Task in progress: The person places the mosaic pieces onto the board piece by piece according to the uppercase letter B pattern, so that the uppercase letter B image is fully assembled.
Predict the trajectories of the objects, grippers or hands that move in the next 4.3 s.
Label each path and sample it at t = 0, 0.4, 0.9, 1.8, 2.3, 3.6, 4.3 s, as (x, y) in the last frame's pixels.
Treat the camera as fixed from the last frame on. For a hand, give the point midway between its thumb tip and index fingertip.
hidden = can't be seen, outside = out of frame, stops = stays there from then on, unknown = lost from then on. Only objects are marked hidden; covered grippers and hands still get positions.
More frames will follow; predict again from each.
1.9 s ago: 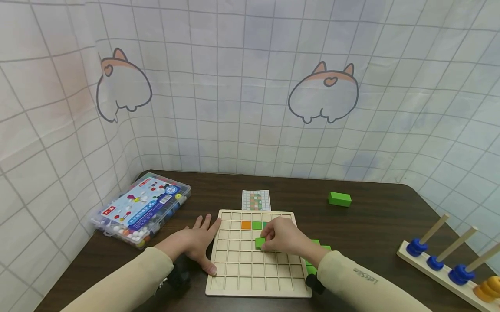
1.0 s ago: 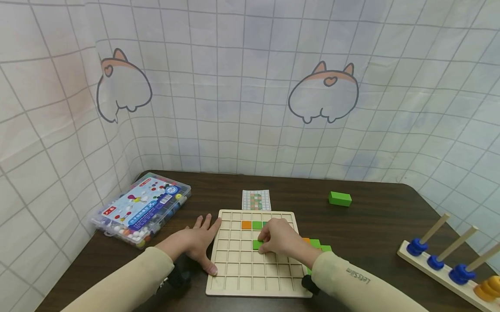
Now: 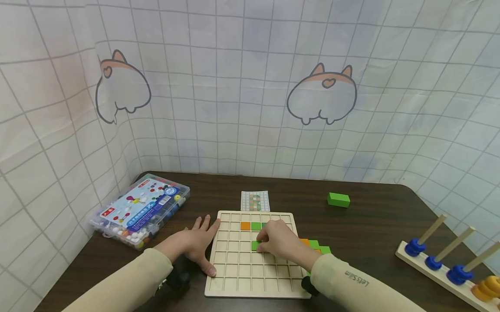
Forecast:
light green square tile: (314, 244) (314, 244) (314, 244) (314, 244) (314, 244) (295, 227) (253, 232)
right hand: (255, 245) (272, 236) (305, 231) (310, 238) (309, 237) (292, 226) (254, 231)

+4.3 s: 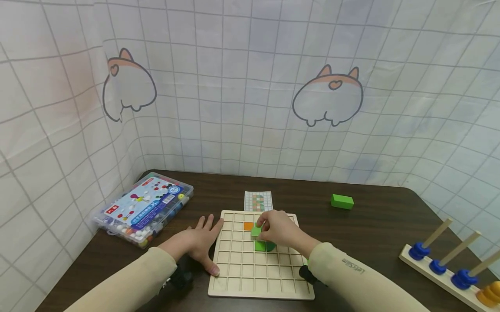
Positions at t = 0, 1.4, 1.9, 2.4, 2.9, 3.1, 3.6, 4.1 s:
right hand: (257, 231) (248, 233) (248, 233) (259, 230) (303, 233) (307, 238) stops

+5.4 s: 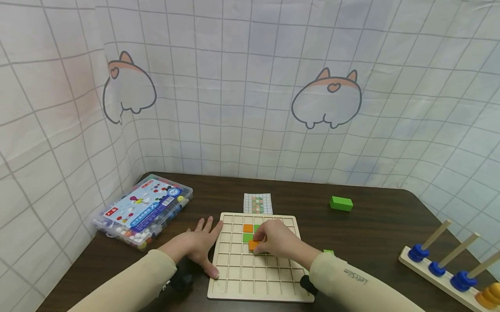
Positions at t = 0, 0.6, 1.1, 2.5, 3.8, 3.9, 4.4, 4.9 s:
right hand: (253, 245) (248, 247) (246, 247) (266, 239) (323, 249) stops

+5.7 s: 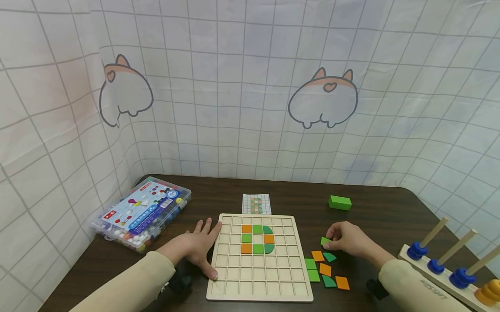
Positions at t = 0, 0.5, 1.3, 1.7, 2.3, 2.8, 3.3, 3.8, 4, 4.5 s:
light green square tile: (325, 243) (326, 239) (272, 249) (251, 258) (247, 260) stops
right hand: (322, 239) (324, 236) (274, 247) (256, 255) (249, 259) (246, 258) (246, 257) (253, 251) (270, 246) (311, 245)

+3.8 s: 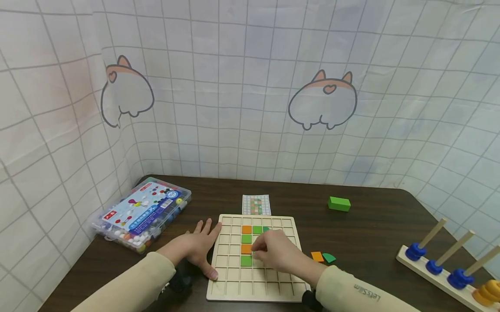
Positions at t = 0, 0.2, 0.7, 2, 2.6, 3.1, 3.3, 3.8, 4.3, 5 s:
orange square tile: (317, 257) (317, 257) (317, 257) (316, 252) (284, 255) (262, 260) (261, 260) (258, 261) stops
right hand: (253, 251) (269, 246) (310, 246) (312, 250) (282, 252) (261, 259) (258, 259) stops

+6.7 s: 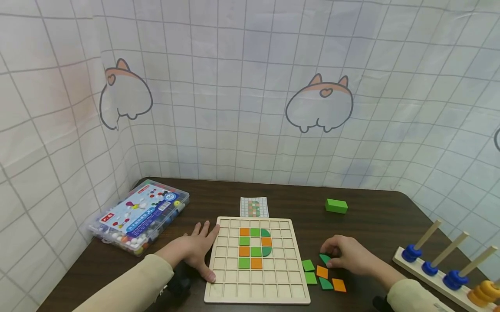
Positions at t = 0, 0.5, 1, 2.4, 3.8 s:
dark green quarter-circle tile: (325, 259) (319, 251) (286, 256) (266, 263) (268, 264)
right hand: (320, 256) (313, 250) (283, 255) (265, 261) (272, 256)

